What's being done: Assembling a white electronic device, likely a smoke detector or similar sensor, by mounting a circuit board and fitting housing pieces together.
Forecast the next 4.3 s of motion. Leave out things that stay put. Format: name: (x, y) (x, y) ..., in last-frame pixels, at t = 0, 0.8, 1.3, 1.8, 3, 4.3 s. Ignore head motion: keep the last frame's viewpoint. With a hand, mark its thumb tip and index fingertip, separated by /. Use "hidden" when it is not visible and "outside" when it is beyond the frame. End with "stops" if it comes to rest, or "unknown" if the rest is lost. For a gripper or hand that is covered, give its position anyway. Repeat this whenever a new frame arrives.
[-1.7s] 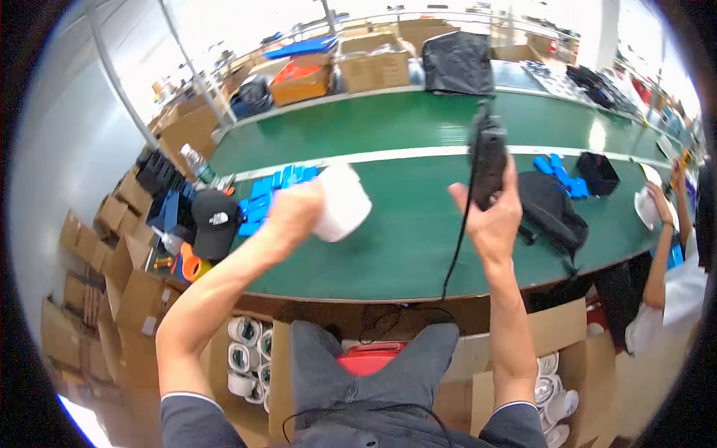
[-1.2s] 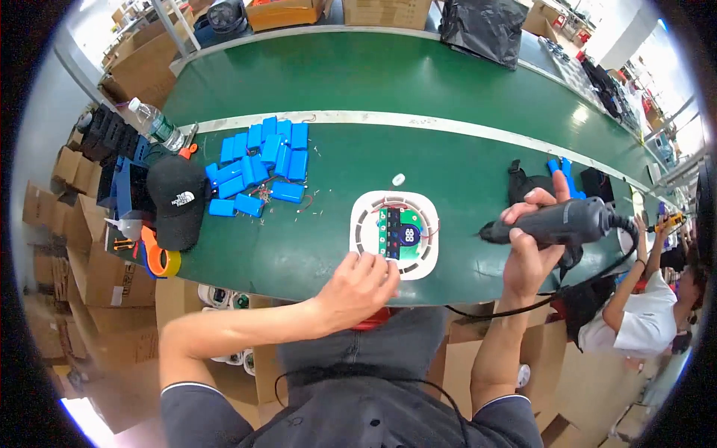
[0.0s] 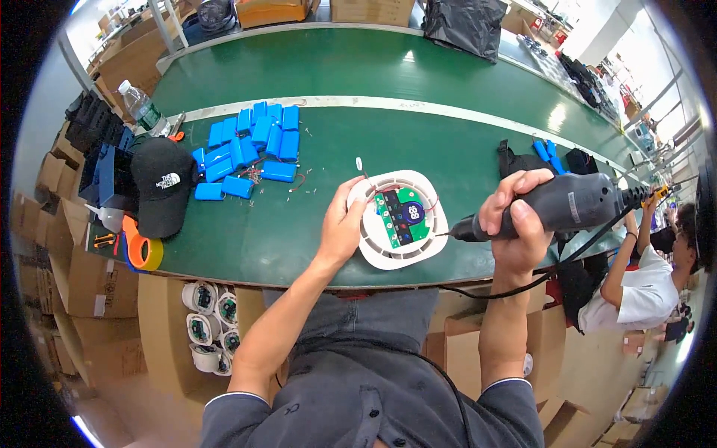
white round device housing with circuit board: (397, 218) (448, 230) (447, 232) (448, 232) (464, 236) (462, 230)
black corded electric screwdriver: (546, 208) (562, 193) (530, 167) (523, 156) (592, 252) (569, 232)
left hand: (360, 197)/(365, 180) (414, 197)/(406, 176) (420, 223)/(421, 192) (421, 224)/(423, 193) (416, 215)/(428, 208) (443, 280)/(457, 223)
right hand: (517, 206)/(524, 182) (530, 189)/(533, 170) (485, 167)/(495, 150) (470, 164)/(476, 155) (537, 252)/(551, 230) (522, 232)/(535, 217)

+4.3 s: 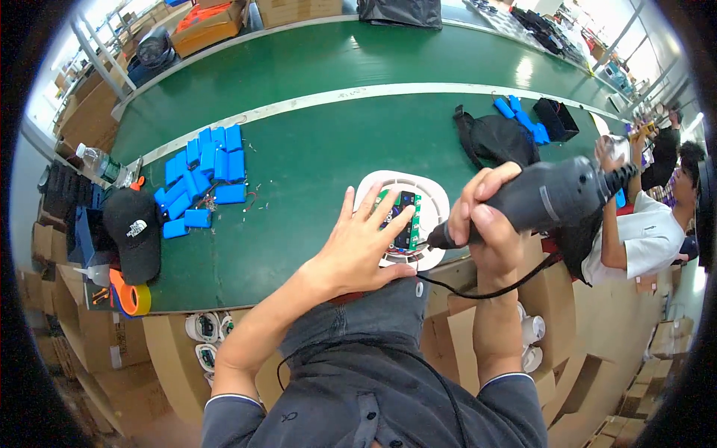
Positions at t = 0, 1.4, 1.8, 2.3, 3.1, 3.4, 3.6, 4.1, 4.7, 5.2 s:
white round device housing with circuit board: (401, 221) (413, 221) (421, 224) (414, 216) (322, 176) (312, 173) (318, 170) (314, 164) (284, 96) (355, 198)
black corded electric screwdriver: (527, 202) (568, 229) (596, 229) (592, 223) (534, 179) (466, 164) (456, 131) (431, 110) (538, 152) (563, 204)
left hand: (409, 271)/(412, 208) (414, 238)/(415, 229) (284, 196)/(280, 183) (394, 263)/(397, 253) (292, 184)/(295, 185) (281, 207)/(270, 200) (327, 168)/(308, 106) (343, 194)/(345, 133) (354, 125)/(338, 30) (364, 221)/(365, 159)
right hand: (471, 211)/(486, 189) (541, 235)/(541, 201) (587, 230)/(586, 205) (565, 216)/(573, 197) (498, 177)/(504, 157) (407, 170)/(418, 147) (410, 129)/(416, 116) (389, 115)/(396, 100) (513, 141)/(521, 116) (534, 196)/(542, 167)

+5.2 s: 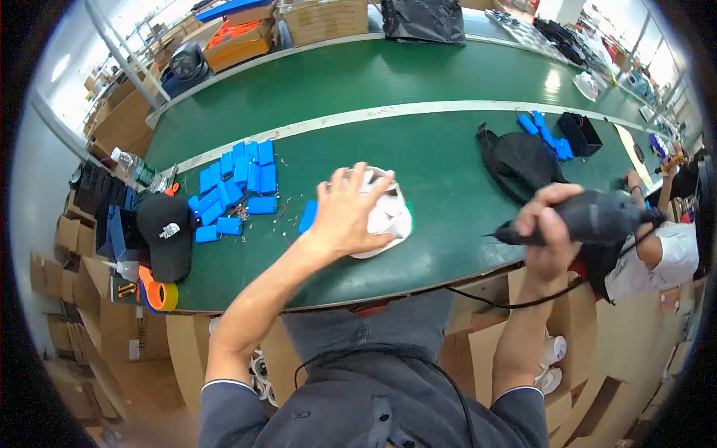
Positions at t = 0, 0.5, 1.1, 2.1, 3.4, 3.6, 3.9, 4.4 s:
white round device housing with circuit board: (375, 213) (354, 209) (369, 198) (366, 198) (336, 216) (349, 215) (358, 214) (371, 212)
black corded electric screwdriver: (574, 221) (465, 171) (482, 168) (477, 173) (435, 217) (427, 212) (425, 210) (422, 209)
left hand: (387, 235)/(389, 176) (379, 235)/(380, 177) (398, 228)/(399, 174) (402, 231)/(409, 179) (323, 180)/(309, 152) (379, 201)/(356, 160) unknown
right hand: (545, 213)/(553, 184) (416, 181)/(426, 163) (437, 174)/(448, 157) (429, 183)/(440, 174) (386, 236)/(395, 211) (387, 221)/(399, 201) (391, 217)/(400, 198) (382, 217)/(395, 202)

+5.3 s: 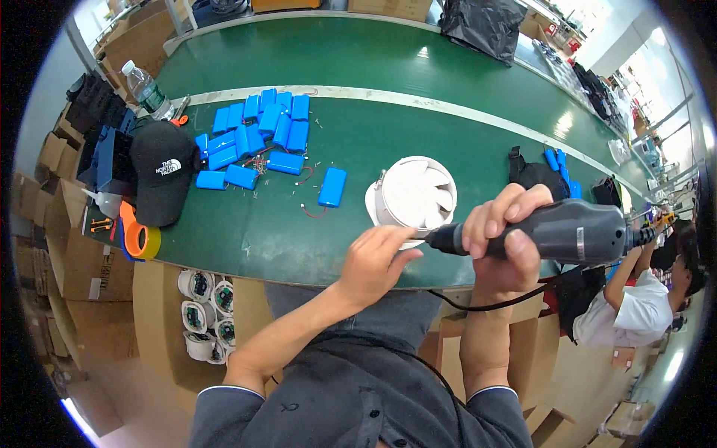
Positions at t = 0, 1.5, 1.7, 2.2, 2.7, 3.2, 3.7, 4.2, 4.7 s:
black corded electric screwdriver: (538, 233) (537, 206) (532, 198) (535, 201) (532, 201) (532, 195) (591, 215) (550, 167) (525, 168)
left hand: (413, 249)/(413, 234) (413, 236)/(431, 172) (421, 233)/(441, 178) (422, 231)/(441, 176) (424, 233)/(442, 176) (423, 232)/(443, 178) (444, 225)/(466, 196) (359, 156)/(361, 118) (407, 229)/(434, 174)
right hand: (514, 236)/(519, 208) (490, 202)/(503, 187) (489, 196)/(501, 183) (491, 195)/(503, 183) (488, 196)/(501, 186) (485, 193)/(495, 185) (573, 206)/(577, 188) (513, 162)/(518, 154) (485, 171)/(493, 159)

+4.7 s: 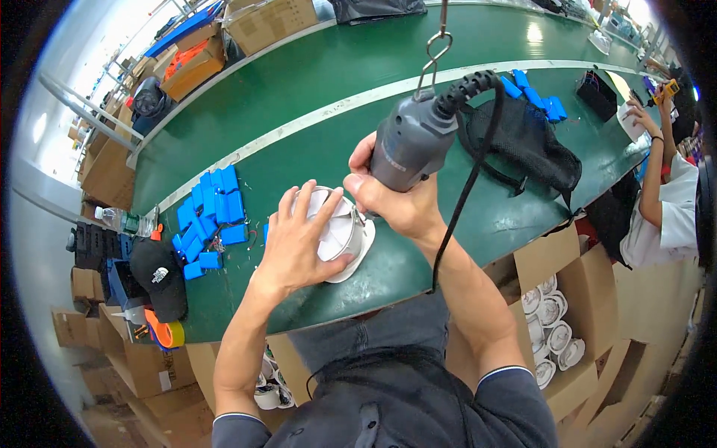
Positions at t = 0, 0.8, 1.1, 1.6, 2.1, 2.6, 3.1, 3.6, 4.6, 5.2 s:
white round device housing with circuit board: (335, 235) (336, 236) (336, 236) (333, 235) (333, 241) (327, 233) (294, 181) (253, 78) (321, 57) (321, 57)
black corded electric screwdriver: (409, 143) (386, 144) (389, 147) (427, 141) (522, 156) (522, 152) (569, 149) (571, 155) hidden hidden
left hand: (343, 256)/(340, 193) (343, 258)/(340, 196) (344, 257)/(340, 196) (348, 255)/(339, 193) (342, 203)/(343, 200) (341, 268)/(287, 195) (276, 188)/(269, 174) (263, 72)/(244, 70) (202, 399)/(207, 398) (251, 352)/(252, 352)
right hand: (351, 181)/(357, 160) (340, 184)/(348, 165) (339, 189)/(346, 173) (347, 185)/(359, 157) (452, 156)/(458, 126) (491, 195)/(473, 108) (530, 188)/(517, 131) (527, 189)/(519, 141) (467, 132)/(480, 113) (353, 101)/(359, 79)

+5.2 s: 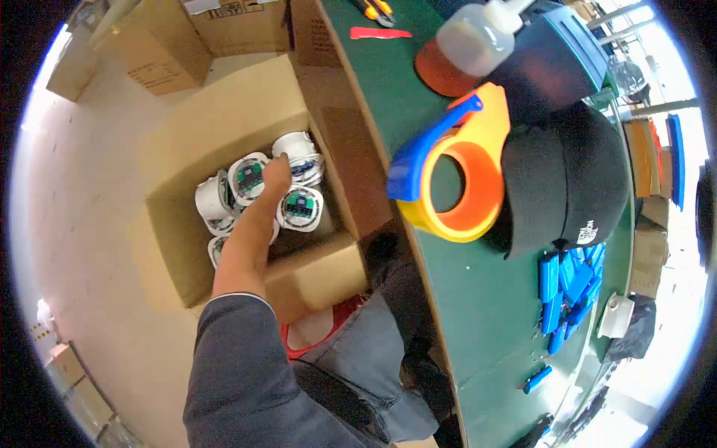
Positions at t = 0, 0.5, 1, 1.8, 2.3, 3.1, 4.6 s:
white round device housing with circuit board: (298, 158) (262, 219) outside outside outside stops
blue battery pack with wire lead: (538, 379) (538, 379) (538, 379) (554, 341) (566, 385) stops
left hand: (284, 165)/(283, 163) (218, 188)/(221, 172) (510, 420)/(508, 408) (527, 336)/(543, 345) outside/(544, 433) stops
right hand: (583, 440)/(588, 436) outside outside outside outside outside outside

